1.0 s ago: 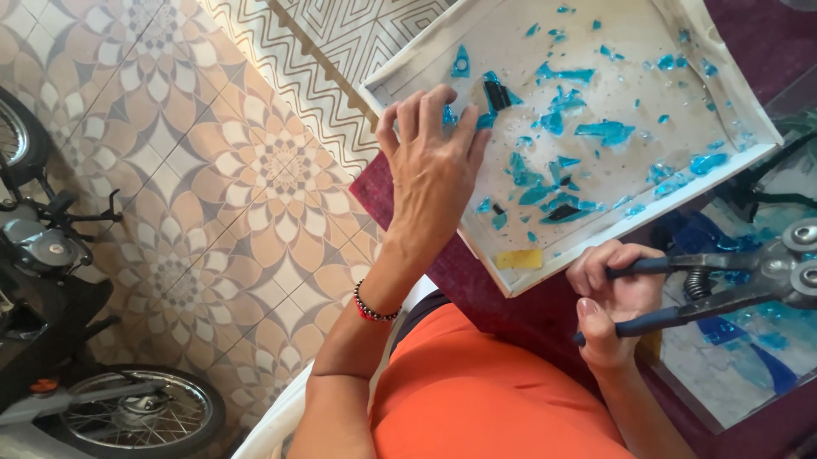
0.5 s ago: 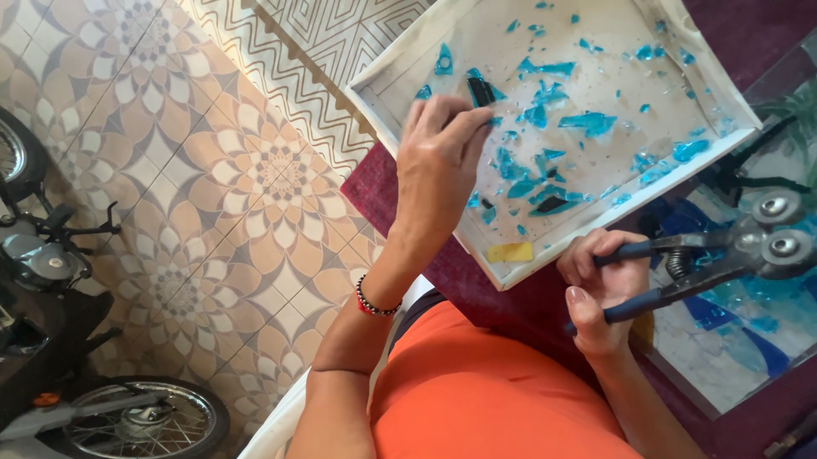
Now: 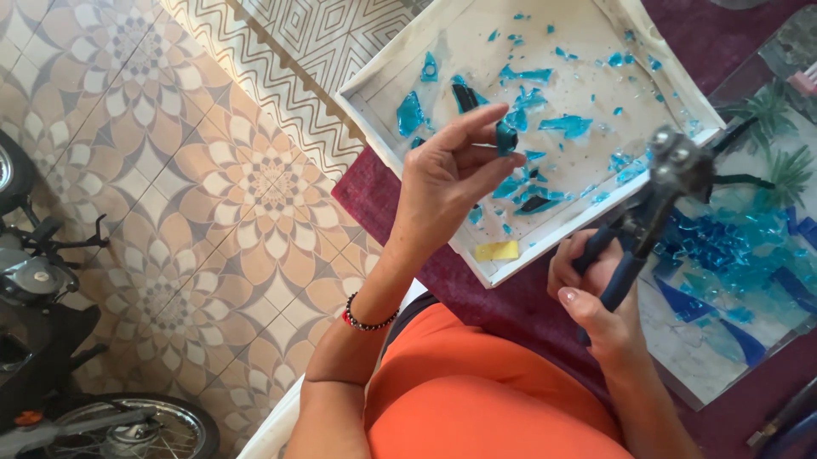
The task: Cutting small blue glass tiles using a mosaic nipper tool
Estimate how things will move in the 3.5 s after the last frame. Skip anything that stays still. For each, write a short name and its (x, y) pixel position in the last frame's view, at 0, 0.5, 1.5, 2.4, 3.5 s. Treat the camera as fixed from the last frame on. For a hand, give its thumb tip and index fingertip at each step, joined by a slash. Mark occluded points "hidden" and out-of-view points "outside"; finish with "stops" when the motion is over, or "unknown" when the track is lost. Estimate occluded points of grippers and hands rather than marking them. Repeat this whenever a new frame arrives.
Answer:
mosaic nipper with dark blue handles: (645, 219) (575, 238) (554, 239) (549, 246) (543, 235)
small blue glass piece: (506, 136) (523, 161) (527, 170) hidden hidden
left hand: (513, 166)/(507, 108) (526, 180)/(524, 126) (526, 188)/(535, 138) (510, 139)/(571, 161) (504, 133)/(554, 156)
right hand: (562, 292)/(574, 253) (557, 328)/(534, 286) (548, 327)/(530, 297) (515, 307)/(511, 317) (521, 281)/(522, 297)

